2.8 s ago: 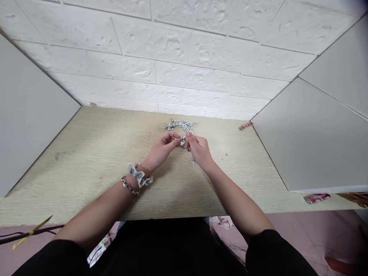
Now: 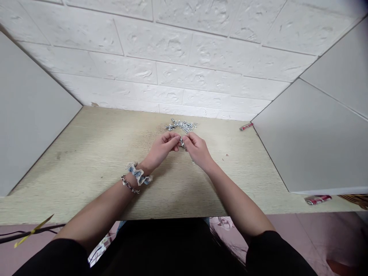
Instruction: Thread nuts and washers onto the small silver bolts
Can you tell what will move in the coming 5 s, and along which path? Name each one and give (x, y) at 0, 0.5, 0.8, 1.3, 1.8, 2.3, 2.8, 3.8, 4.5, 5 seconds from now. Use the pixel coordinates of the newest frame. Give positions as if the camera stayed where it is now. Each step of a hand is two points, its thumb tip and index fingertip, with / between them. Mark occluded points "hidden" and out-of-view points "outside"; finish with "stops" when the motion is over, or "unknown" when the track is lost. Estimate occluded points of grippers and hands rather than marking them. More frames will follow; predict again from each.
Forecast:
flat silver washer: hidden hidden (182, 139) (183, 133) (184, 131) (184, 131) (185, 131) (191, 133) stops
left hand: (182, 138)/(180, 140) (180, 136)/(182, 140) (179, 137)/(184, 140) (178, 135)/(181, 133) (164, 138)/(166, 140) (158, 140)/(158, 144) (165, 138)/(167, 140) (169, 142)/(170, 145) (169, 142)/(170, 144) (170, 141)/(171, 139)
right hand: (183, 137)/(184, 144) (182, 141)/(179, 136) (183, 140)/(178, 137) (188, 136)/(183, 132) (185, 137)/(181, 133) (186, 136)/(182, 133) (186, 136)/(183, 132) (195, 130)/(196, 125) (200, 143)/(191, 139) (191, 143)/(189, 146)

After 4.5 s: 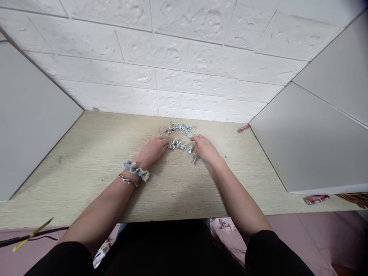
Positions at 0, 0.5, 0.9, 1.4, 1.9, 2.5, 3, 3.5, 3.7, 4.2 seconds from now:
small silver bolt with nut: (190, 150) (190, 147) (190, 147) (192, 140) (181, 143) stops
left hand: (168, 145)/(169, 146) (170, 144)/(170, 141) (169, 143)/(170, 139) (170, 139)/(172, 138) (179, 149)/(179, 142) (180, 150)/(180, 144) (179, 148)/(180, 141) stops
right hand: (199, 145)/(191, 141) (190, 146)/(188, 148) (191, 146)/(189, 150) (192, 135)/(193, 140) (180, 141)/(181, 143) (180, 141)/(181, 151) (179, 146)/(177, 144) (182, 144)/(180, 145) (182, 139)/(182, 142) (179, 143)/(178, 146)

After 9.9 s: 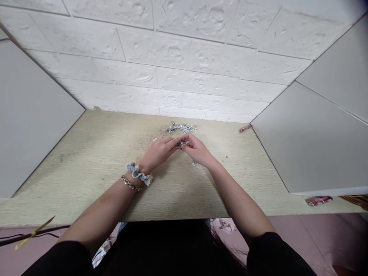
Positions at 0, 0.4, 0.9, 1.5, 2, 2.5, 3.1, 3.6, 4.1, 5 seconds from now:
right hand: (182, 147)/(179, 142) (180, 141)/(178, 147) (180, 145)/(177, 143) (180, 146)/(177, 142) (181, 140)/(181, 148) (180, 145)/(180, 144) (180, 144)/(178, 142) (181, 141)/(181, 148) (180, 141)/(182, 150) (180, 142)/(177, 142)

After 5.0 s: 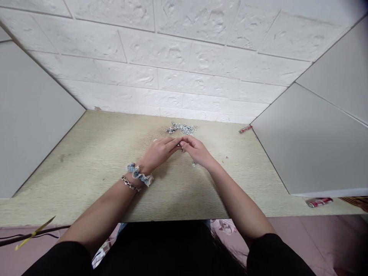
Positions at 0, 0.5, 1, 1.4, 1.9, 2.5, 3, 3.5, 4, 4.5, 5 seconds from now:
right hand: (180, 142)/(177, 143) (181, 143)/(180, 145) (181, 143)/(179, 146) (181, 146)/(179, 144) (181, 141)/(181, 147) (183, 145)/(182, 143) (181, 142)/(182, 150) (180, 145)/(177, 143) (181, 145)/(178, 143) (181, 141)/(181, 148) (181, 146)/(179, 143)

